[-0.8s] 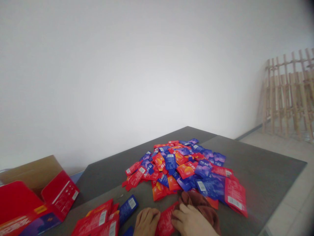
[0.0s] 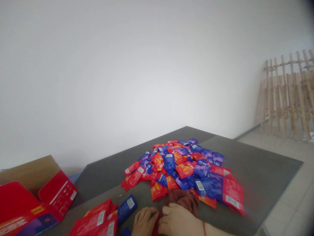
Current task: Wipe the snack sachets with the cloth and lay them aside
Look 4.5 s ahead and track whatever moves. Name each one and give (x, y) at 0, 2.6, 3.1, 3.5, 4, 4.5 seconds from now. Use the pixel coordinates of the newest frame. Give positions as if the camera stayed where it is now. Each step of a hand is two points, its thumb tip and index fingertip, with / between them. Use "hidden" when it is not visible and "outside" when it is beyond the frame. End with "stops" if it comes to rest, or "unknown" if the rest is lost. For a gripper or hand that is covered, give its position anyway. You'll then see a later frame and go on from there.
brown cloth: (184, 202) (185, 209) (196, 204) (188, 206) (197, 207) (182, 200)
red snack sachet: (157, 225) (126, 214) stops
red snack sachet: (158, 191) (163, 213) (163, 213) (163, 213) (162, 213) hidden
left hand: (159, 233)/(160, 215) (148, 215)/(158, 200) unknown
right hand: outside/(163, 233) (184, 224)/(177, 213) (174, 202)/(171, 200) (161, 225)/(162, 225) (170, 215)/(168, 215) (155, 226)/(158, 223)

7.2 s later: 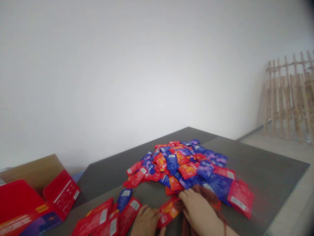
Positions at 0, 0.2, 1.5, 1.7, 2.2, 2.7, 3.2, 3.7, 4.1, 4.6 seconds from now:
brown cloth: (204, 199) (190, 211) (197, 208) (192, 208) (206, 206) (205, 203) (207, 203) (205, 206) (189, 202) (194, 204)
red snack sachet: (168, 212) (167, 218) (164, 225) (161, 226) (170, 221) (170, 222) (172, 220) (172, 220) (169, 222) (165, 224)
left hand: (159, 227)/(162, 217) (154, 215)/(157, 222) outside/(163, 218) (154, 234)/(163, 219) (158, 232)/(163, 216) (168, 235)/(168, 213) (169, 235)/(169, 214) (167, 235)/(168, 213) (163, 229)/(166, 212) (159, 228)/(167, 212)
right hand: (187, 207)/(180, 204) (185, 202)/(182, 204) (171, 226)/(171, 231) (167, 228)/(168, 233) (184, 214)/(181, 216) (181, 207)/(179, 210) (188, 209)/(184, 211) (182, 222)/(181, 224) (164, 224)/(166, 224) (172, 226)/(172, 227)

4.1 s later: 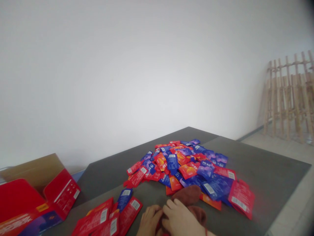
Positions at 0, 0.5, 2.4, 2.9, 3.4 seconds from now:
brown cloth: (189, 202) (194, 204) (198, 194) stops
red snack sachet: (169, 222) (165, 224) (176, 210) (148, 214) (142, 217)
left hand: (163, 229)/(166, 211) (159, 228)/(166, 212) (166, 225)/(174, 201) (145, 215)/(141, 206) (137, 183)/(136, 177)
right hand: (164, 224)/(166, 224) (172, 225)/(172, 227) (188, 206)/(182, 206) (188, 214)/(181, 211) (188, 215)/(180, 211)

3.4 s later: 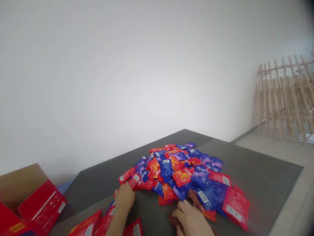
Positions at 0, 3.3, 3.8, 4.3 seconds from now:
brown cloth: (194, 205) (198, 212) (201, 208) (190, 212)
red snack sachet: (133, 181) hidden hidden outside
right hand: (182, 227)/(174, 222) outside (185, 223)/(181, 224) (166, 231)/(164, 232)

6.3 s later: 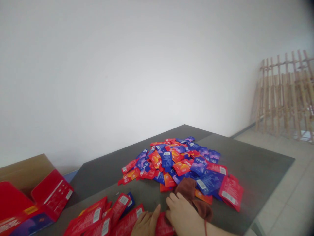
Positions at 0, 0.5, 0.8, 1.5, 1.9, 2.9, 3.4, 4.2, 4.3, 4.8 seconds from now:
brown cloth: (191, 197) (189, 206) (194, 194) (188, 200) (195, 195) (190, 194) (183, 199) (194, 194) (196, 194) (184, 195)
red snack sachet: (164, 225) (167, 213) (163, 207) (157, 218) (164, 210) (160, 215) (162, 214) (166, 212) (167, 211) (157, 218)
left hand: (156, 230)/(160, 206) (155, 219)/(159, 207) (153, 218)/(158, 202) (152, 232)/(158, 202) (157, 225)/(158, 201) (154, 229)/(151, 194) (146, 221)/(157, 200) (147, 225)/(156, 199) (148, 223)/(156, 199) (151, 221)/(156, 200)
right hand: (169, 216)/(169, 217) (182, 200)/(176, 198) (179, 202)/(175, 206) (166, 219)/(164, 218) (177, 205)/(174, 206) (168, 204)/(167, 206) (159, 218)/(159, 218) (179, 204)/(176, 206) (183, 201)/(180, 204) (162, 211)/(161, 211)

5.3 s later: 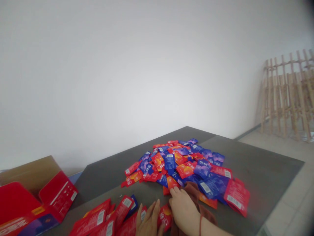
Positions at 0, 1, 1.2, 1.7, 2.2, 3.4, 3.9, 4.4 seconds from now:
brown cloth: (194, 199) (195, 198) (200, 198) (194, 200) (186, 198) hidden (191, 200) (191, 199)
red snack sachet: (165, 218) (166, 220) (169, 218) (165, 221) (160, 225) hidden (164, 217) (162, 221)
left hand: (155, 223)/(159, 202) (160, 228)/(160, 205) (161, 229)/(160, 205) (160, 230)/(159, 205) (154, 228)/(159, 202) unknown
right hand: (173, 203)/(171, 206) (174, 213)/(172, 215) (182, 206)/(180, 207) (175, 216)/(171, 218) (165, 219)/(163, 221) unknown

